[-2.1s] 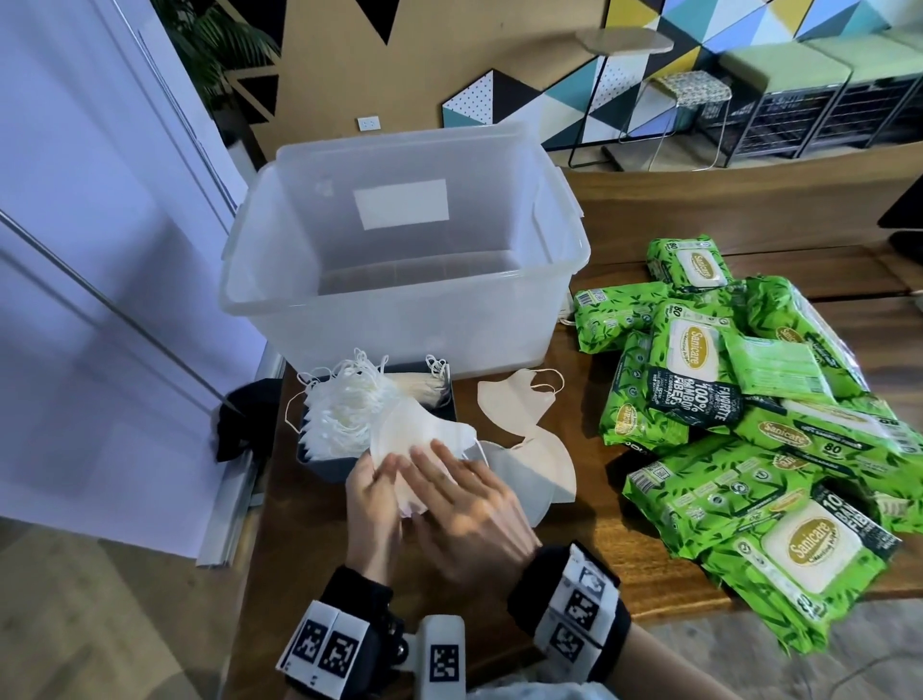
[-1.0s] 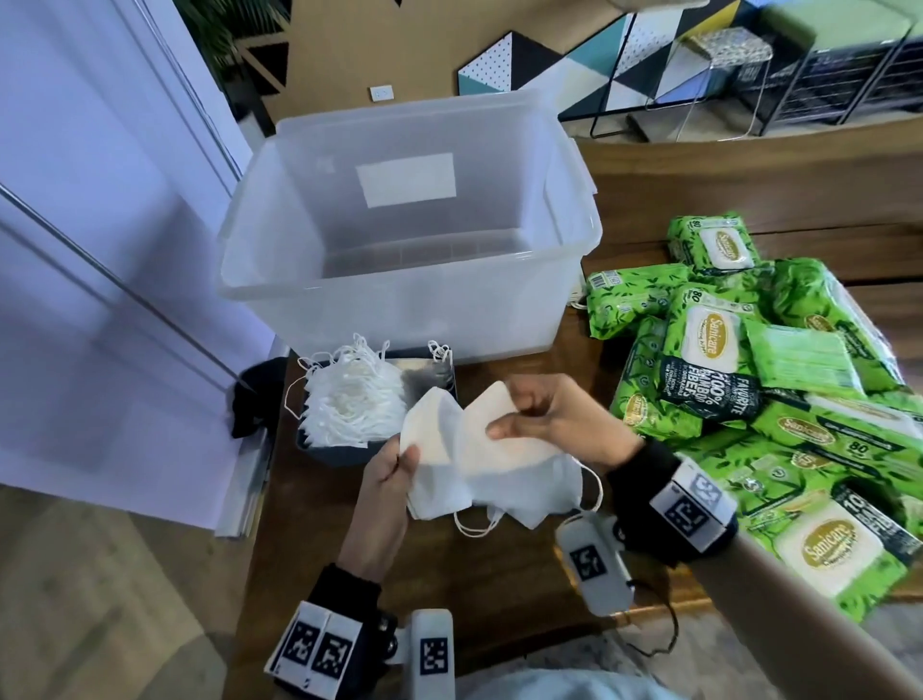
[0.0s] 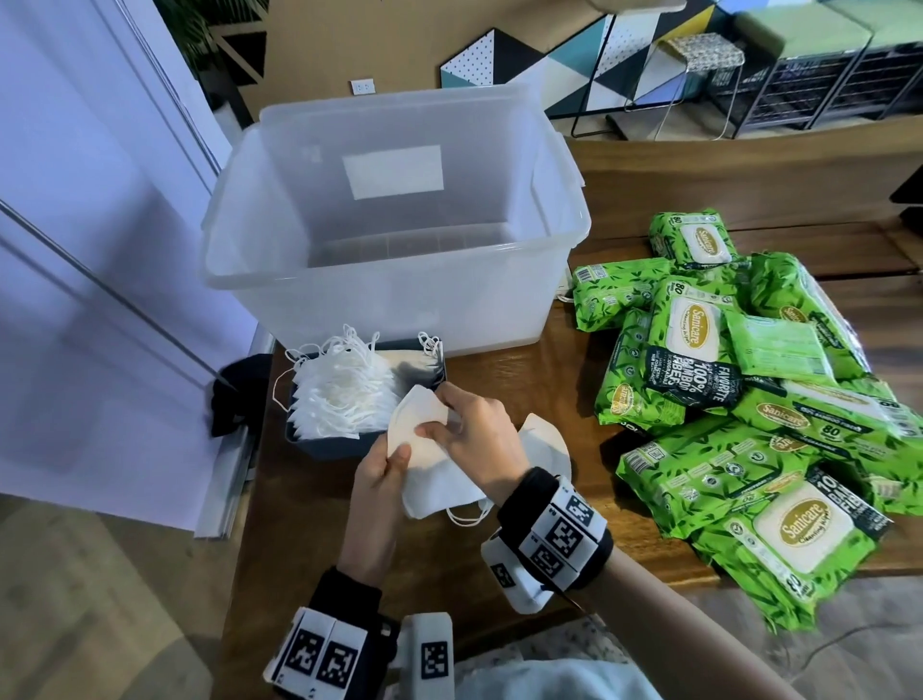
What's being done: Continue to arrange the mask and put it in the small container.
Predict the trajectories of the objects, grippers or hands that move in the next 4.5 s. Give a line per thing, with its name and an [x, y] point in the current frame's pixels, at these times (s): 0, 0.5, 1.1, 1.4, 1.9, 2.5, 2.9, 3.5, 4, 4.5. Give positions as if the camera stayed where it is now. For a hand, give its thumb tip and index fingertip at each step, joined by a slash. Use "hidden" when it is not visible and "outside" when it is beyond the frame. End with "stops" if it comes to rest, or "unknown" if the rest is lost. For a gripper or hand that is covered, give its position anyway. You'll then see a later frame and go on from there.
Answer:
stack of white masks: [430, 473] [380, 479] [420, 466] [414, 443] [410, 446] [398, 461] [413, 458] [419, 438] [392, 468] [399, 465]
white folded mask: [512, 469] [509, 464] [487, 411] [425, 431] [424, 441] hidden hidden hidden hidden hidden
cream folded mask: [545, 445] [545, 445] [545, 445] [545, 445] [545, 445] [540, 456] [496, 432] [416, 433] hidden hidden
pale grey folded mask: hidden [485, 464] [485, 464] [485, 464] [485, 464] [485, 464] [485, 464] [485, 464] [479, 461] [490, 400]
left hand: [406, 441]/[421, 425] [347, 466]/[352, 454] [396, 454]/[405, 442] [402, 452]/[423, 445] [379, 454]/[398, 446] [363, 455]/[370, 435] [385, 450]/[396, 432] [382, 448]/[410, 442] [355, 458]/[367, 440] [369, 453]/[380, 432]
right hand: [416, 423]/[430, 408] [525, 474]/[559, 447] [485, 445]/[485, 429] [417, 466]/[420, 438] [401, 485]/[395, 441] [547, 475]/[569, 453] [513, 421]/[506, 412] [403, 508]/[388, 480] [497, 455]/[515, 431] [498, 412]/[495, 411]

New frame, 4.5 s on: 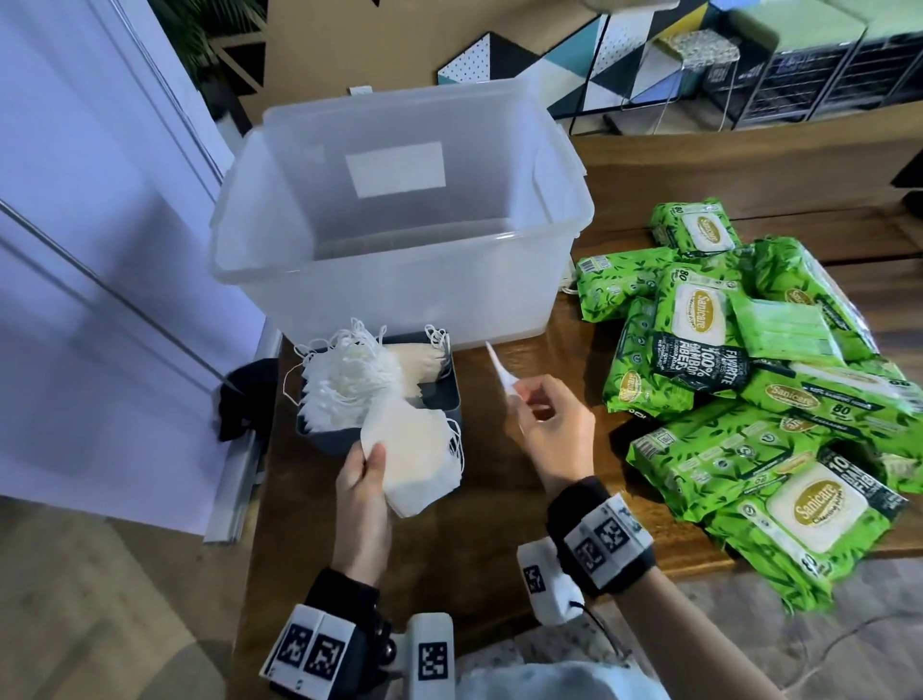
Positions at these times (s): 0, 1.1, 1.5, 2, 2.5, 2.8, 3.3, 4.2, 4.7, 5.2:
stack of white masks: [411, 453] [394, 457] [399, 448] [390, 446] [468, 433] [445, 444] [415, 441] [413, 447] [383, 379] [384, 407]
pale grey folded mask: [503, 375] [387, 458] hidden hidden hidden hidden hidden hidden hidden hidden
left hand: [381, 441]/[391, 422] [367, 439]/[369, 420] [381, 442]/[375, 421] [371, 443]/[363, 418] [441, 427]/[438, 409] [436, 440]/[433, 416] [344, 478]/[374, 440] [334, 426]/[368, 390] [344, 422]/[351, 380] [353, 433]/[367, 399]
right hand: [508, 398]/[505, 396] [434, 422]/[423, 454] [423, 439]/[420, 461] [443, 436]/[441, 442] [448, 492]/[418, 511] [448, 447]/[437, 433] [424, 452]/[420, 417] [429, 432]/[426, 430] [405, 376]/[399, 368] [406, 405]/[408, 403]

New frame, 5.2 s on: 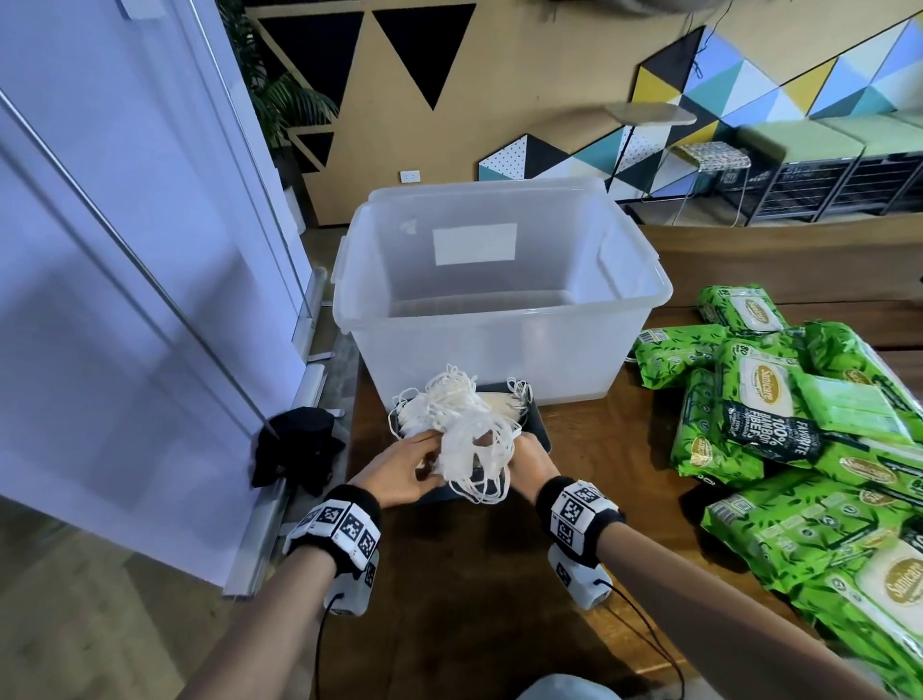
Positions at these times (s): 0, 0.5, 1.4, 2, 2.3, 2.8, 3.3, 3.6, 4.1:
stack of white masks: [475, 453] [467, 463] [457, 467] [449, 461] [451, 471] [448, 475] [460, 481] stops
left hand: [440, 477]/[451, 446] [427, 468]/[434, 466] [414, 460]/[427, 457] [414, 458]/[429, 449] [409, 464]/[424, 452] [412, 463]/[418, 465] [381, 435]/[399, 430] [395, 414]/[418, 424] [417, 414]/[421, 435]
right hand: [491, 454]/[489, 453] [485, 461]/[486, 464] [496, 460]/[487, 465] [487, 460]/[476, 462] [490, 464]/[488, 470] [489, 462]/[489, 469] [519, 439]/[501, 437] [481, 389]/[484, 422] [475, 395]/[476, 433]

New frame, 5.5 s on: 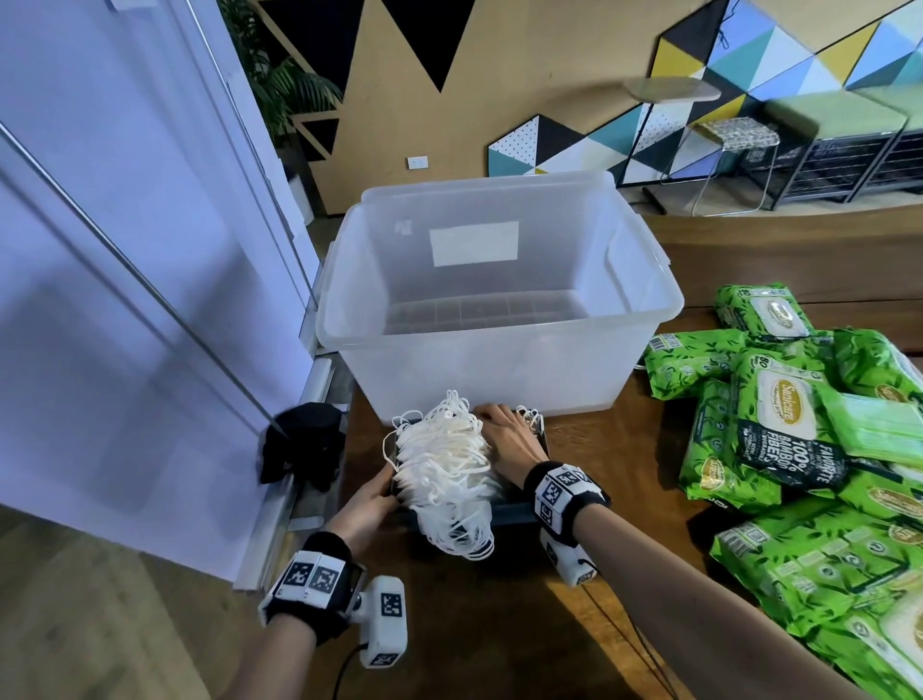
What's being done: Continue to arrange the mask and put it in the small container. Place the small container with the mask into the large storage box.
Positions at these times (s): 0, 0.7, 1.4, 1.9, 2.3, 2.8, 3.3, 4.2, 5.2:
small dark container of masks: [467, 469] [471, 474] [466, 386] [453, 230] [452, 278] [452, 309] [446, 306] [425, 488] [425, 488]
large clear storage box: [493, 299] [493, 299] [493, 299] [493, 299] [493, 299] [493, 299] [493, 299] [478, 310] [449, 501]
left hand: [405, 511]/[414, 457] [408, 479]/[408, 436] [345, 368]/[357, 376] [357, 227]/[373, 223] unknown
right hand: [497, 448]/[471, 422] [537, 454]/[550, 446] [578, 335]/[580, 343] [545, 206]/[540, 209] unknown

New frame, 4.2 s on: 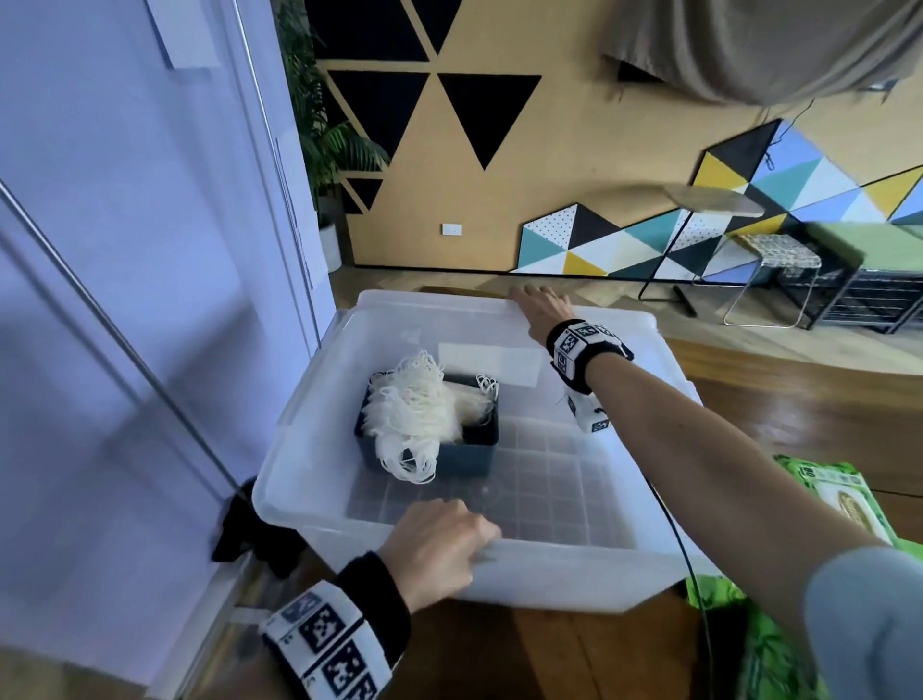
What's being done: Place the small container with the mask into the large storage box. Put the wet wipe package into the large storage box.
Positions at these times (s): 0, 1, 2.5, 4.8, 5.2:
large clear storage box: [483, 455] outside outside outside outside
green wet wipe package: [894, 570] [894, 570] [894, 570] [894, 570] outside
left hand: [460, 543]/[471, 557] outside unknown
right hand: [543, 323]/[516, 297] [505, 519]/[464, 475] [628, 580]/[560, 543] outside outside

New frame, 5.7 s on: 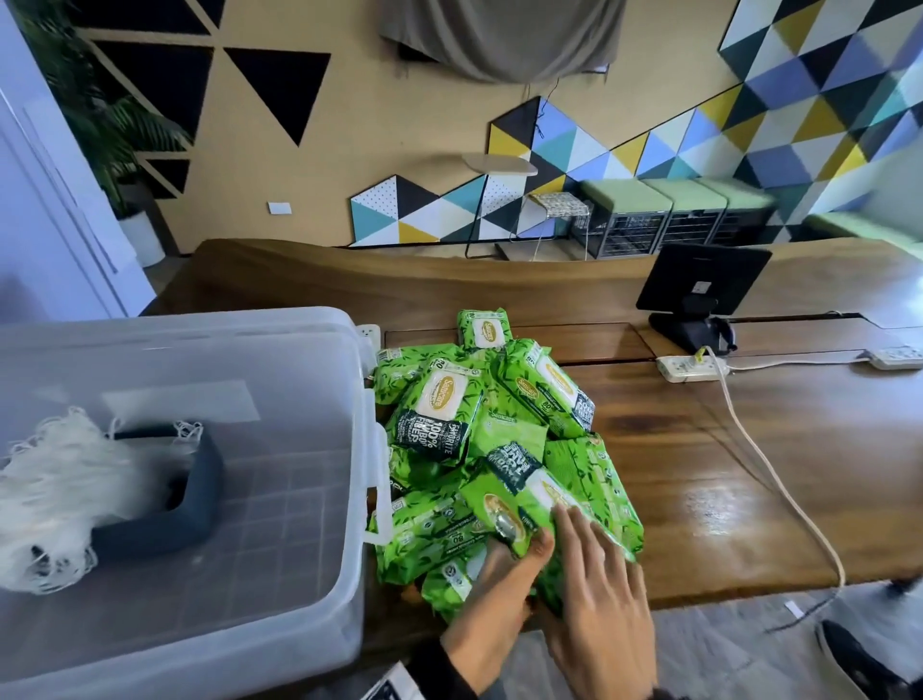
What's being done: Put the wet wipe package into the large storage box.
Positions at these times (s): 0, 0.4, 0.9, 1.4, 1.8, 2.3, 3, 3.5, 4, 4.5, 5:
green wet wipe package: [537, 505] [499, 489] [135, 375] [74, 469] outside [54, 615] outside outside hidden hidden hidden
green wet wipe package: [430, 530] [441, 515] [450, 503] [473, 500] [423, 419] [159, 417] [128, 439] [83, 382] [66, 593] [106, 604] [62, 619]
left hand: [559, 543]/[563, 540] [509, 486]/[477, 424] [200, 368]/[200, 305] [108, 468]/[147, 433] [22, 584]/[58, 550] [64, 627]/[84, 600] outside [44, 474]/outside outside/[39, 566] [20, 632]/[134, 525] outside/[108, 592]
right hand: [523, 605]/[540, 526] [558, 530]/[555, 515] [466, 478]/[463, 502] [482, 486]/[514, 485] [466, 361]/[424, 378] [94, 359]/[134, 364] [60, 393]/[109, 381] outside/[43, 385] [125, 530]/[174, 482] [160, 536]/[190, 532] [75, 584]/[120, 579]

